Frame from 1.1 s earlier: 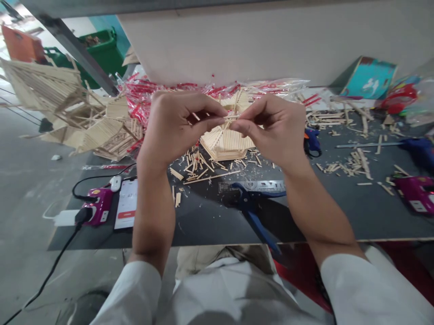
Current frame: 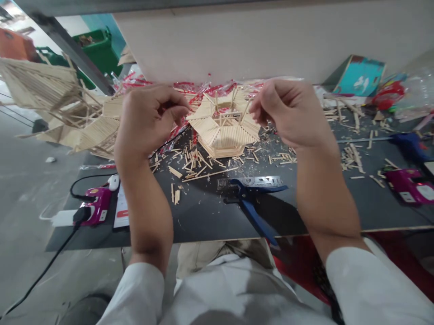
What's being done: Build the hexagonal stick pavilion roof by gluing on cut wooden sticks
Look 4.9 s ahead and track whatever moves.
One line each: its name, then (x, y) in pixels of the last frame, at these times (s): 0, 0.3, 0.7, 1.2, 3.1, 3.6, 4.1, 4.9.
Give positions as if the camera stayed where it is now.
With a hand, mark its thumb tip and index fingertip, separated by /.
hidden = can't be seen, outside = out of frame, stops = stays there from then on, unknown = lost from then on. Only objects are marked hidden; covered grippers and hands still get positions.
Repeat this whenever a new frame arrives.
left hand: (188, 110)/(191, 113) (178, 121)/(177, 120) (175, 116)/(173, 116) (163, 108)/(164, 107) unknown
right hand: (260, 80)/(251, 113) (217, 68)/(228, 110) (197, 80)/(222, 112) (200, 102)/(215, 112) (241, 93)/(238, 93) (240, 111)/(233, 109) (240, 113)/(236, 112) unknown

